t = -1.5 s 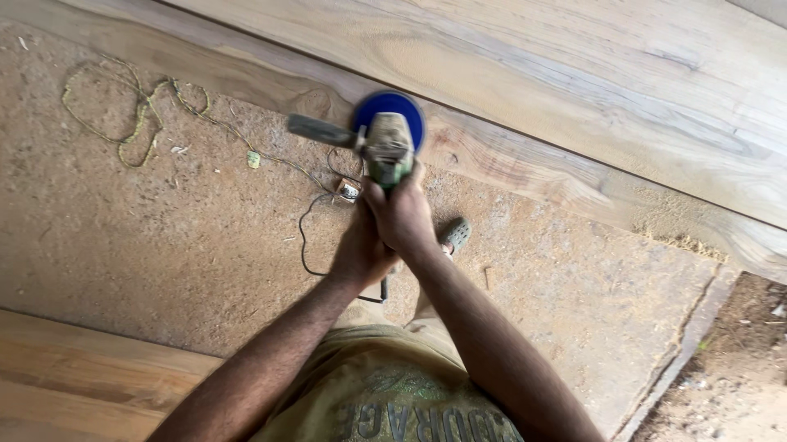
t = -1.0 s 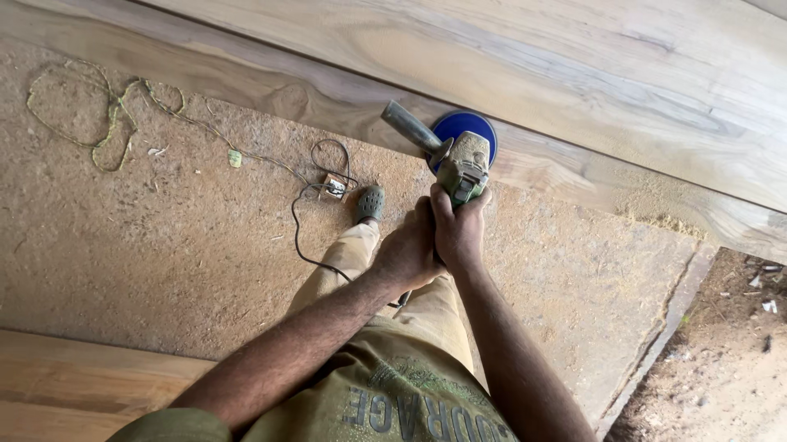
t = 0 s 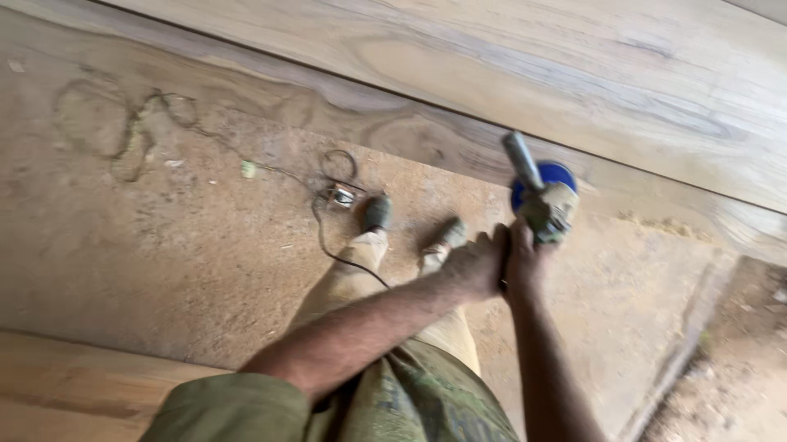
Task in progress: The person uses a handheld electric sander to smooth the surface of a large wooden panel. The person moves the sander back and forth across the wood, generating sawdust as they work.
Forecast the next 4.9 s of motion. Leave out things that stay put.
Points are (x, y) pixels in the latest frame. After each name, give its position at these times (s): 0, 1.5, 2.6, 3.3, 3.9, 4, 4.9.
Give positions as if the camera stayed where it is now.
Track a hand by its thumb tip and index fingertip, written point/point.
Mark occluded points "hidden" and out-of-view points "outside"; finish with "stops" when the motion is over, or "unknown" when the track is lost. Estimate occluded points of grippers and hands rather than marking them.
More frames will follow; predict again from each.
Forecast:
electric sander with blue disc: (546, 209) (516, 200) (390, 162) (568, 221) (627, 247) (598, 238) (548, 220)
left hand: (518, 268)/(496, 245) (510, 271)/(487, 229) (425, 242)/(384, 197) (556, 293)/(535, 254) (601, 315)/(577, 265) (577, 301)/(550, 271) (553, 301)/(512, 248)
right hand: (522, 226)/(552, 222) (489, 220)/(530, 217) (373, 195)/(417, 172) (542, 240)/(579, 242) (603, 251)/(625, 248) (572, 249)/(587, 235) (523, 244)/(553, 240)

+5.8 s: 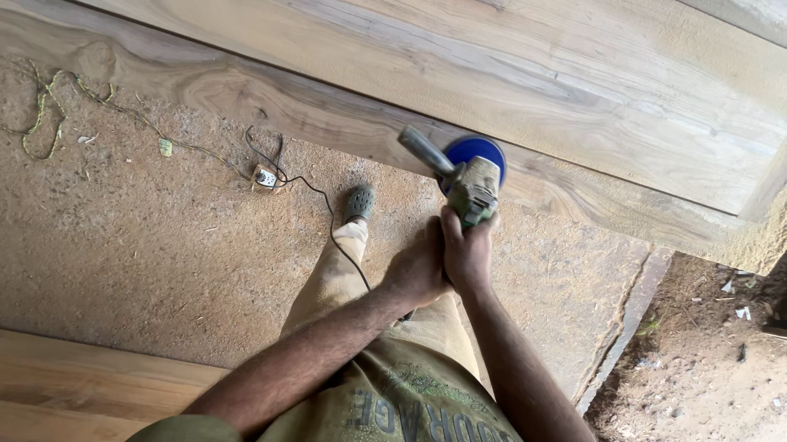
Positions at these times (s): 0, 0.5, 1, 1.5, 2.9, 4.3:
electric sander with blue disc: (475, 190) (385, 164) (501, 194) (590, 216) (602, 227) (516, 203)
left hand: (467, 271)/(439, 226) (423, 251)/(373, 202) (509, 276)/(473, 222) (569, 278)/(545, 248) (576, 291)/(551, 259) (524, 284)/(486, 233)
right hand: (449, 212)/(488, 212) (367, 199)/(414, 175) (476, 217)/(509, 214) (564, 232)/(586, 224) (572, 240)/(586, 231) (490, 228)/(529, 214)

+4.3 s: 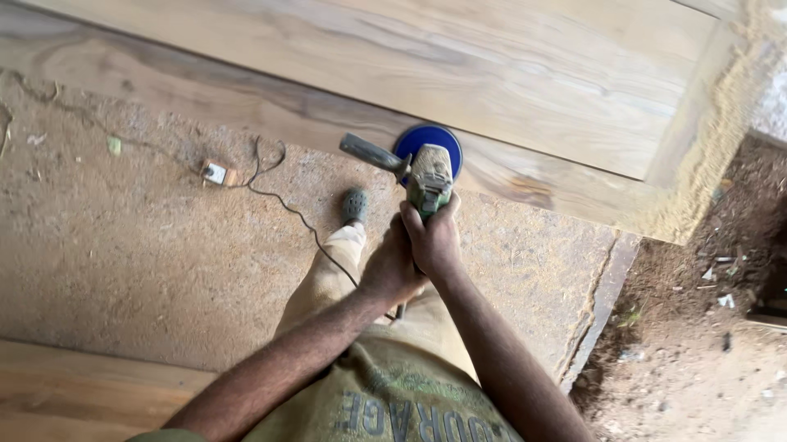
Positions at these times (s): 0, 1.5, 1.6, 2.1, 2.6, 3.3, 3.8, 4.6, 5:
electric sander with blue disc: (429, 179) (395, 176) (341, 165) (414, 177) (561, 204) (407, 182) (489, 198) (576, 226) (461, 193)
left hand: (441, 259)/(403, 212) (406, 249)/(380, 208) (366, 245)/(340, 205) (437, 255)/(402, 210) (552, 278)/(525, 246) (430, 263)/(408, 223) (502, 278)/(465, 228) (555, 299)/(530, 266) (486, 277)/(444, 230)
right hand: (404, 206)/(446, 190) (373, 207)/(396, 187) (325, 209)/(376, 178) (393, 210)/(431, 193) (537, 223)/(571, 215) (388, 223)/(415, 203) (468, 231)/(498, 214) (551, 245)/(584, 237) (445, 226)/(490, 202)

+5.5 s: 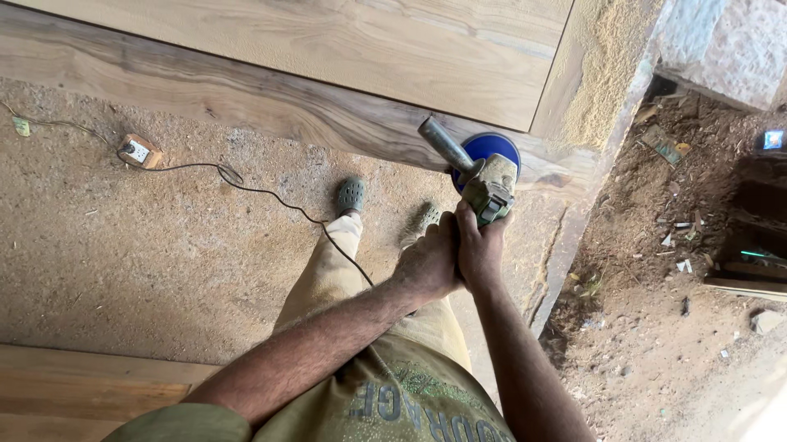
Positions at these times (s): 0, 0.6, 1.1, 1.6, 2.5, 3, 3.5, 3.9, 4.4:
electric sander with blue disc: (489, 188) (395, 166) (463, 178) (341, 165) (449, 190) (427, 177) (495, 201) (539, 183) (531, 180)
left hand: (471, 269)/(448, 229) (421, 255)/(376, 203) (466, 259)/(440, 212) (377, 249)/(336, 206) (444, 270)/(426, 229) (439, 258)/(412, 217) (487, 273)/(467, 230) (524, 266)/(492, 217) (519, 263)/(490, 220)
right hand: (464, 205)/(496, 198) (372, 196)/(417, 176) (444, 204)/(483, 198) (324, 206)/(374, 178) (422, 220)/(457, 207) (409, 212)/(447, 193) (472, 222)/(505, 213) (513, 203)/(539, 196) (509, 201)/(538, 198)

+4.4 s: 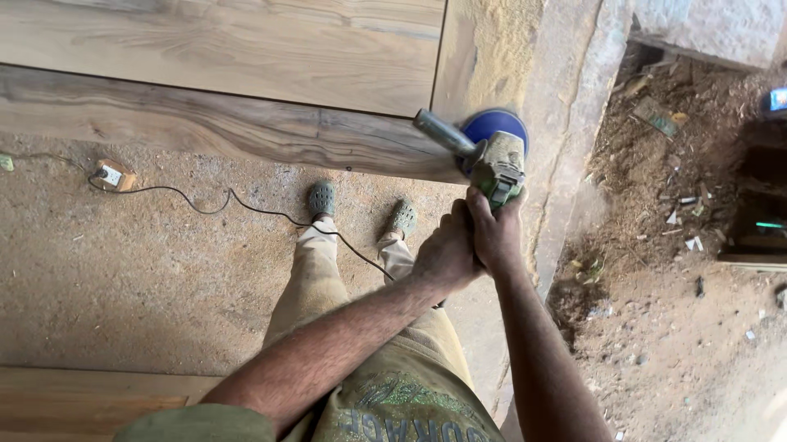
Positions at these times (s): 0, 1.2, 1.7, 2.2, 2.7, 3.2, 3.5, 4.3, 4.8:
electric sander with blue disc: (498, 167) (420, 184) (441, 182) (484, 186) (476, 196) (491, 137) (510, 136) (473, 204) (499, 167)
left hand: (493, 255)/(460, 213) (440, 263)/(408, 227) (462, 261)/(434, 222) (488, 263)/(470, 227) (475, 274)/(452, 238) (506, 227)/(473, 177) (518, 232)/(478, 185) (473, 283)/(443, 244) (500, 255)/(474, 214)
right hand: (477, 192)/(510, 185) (403, 220)/(439, 197) (425, 214)/(477, 191) (462, 211)/(500, 198) (455, 219)/(486, 215) (476, 164)/(510, 155) (489, 163)/(525, 155) (453, 231)/(494, 217) (479, 189)/(518, 185)

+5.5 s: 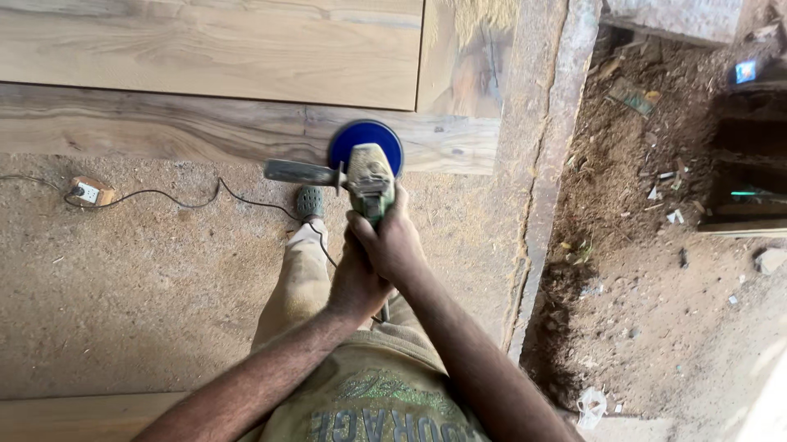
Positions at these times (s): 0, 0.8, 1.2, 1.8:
electric sander with blue disc: (370, 179) (429, 161) (479, 168) (314, 172)
left hand: (407, 261)/(365, 217) (447, 245)/(423, 204) (470, 249)/(448, 220) (357, 252)/(315, 214)
right hand: (355, 215)/(399, 183) (415, 198)/(454, 180) (457, 197)/(488, 183) (297, 216)/(344, 179)

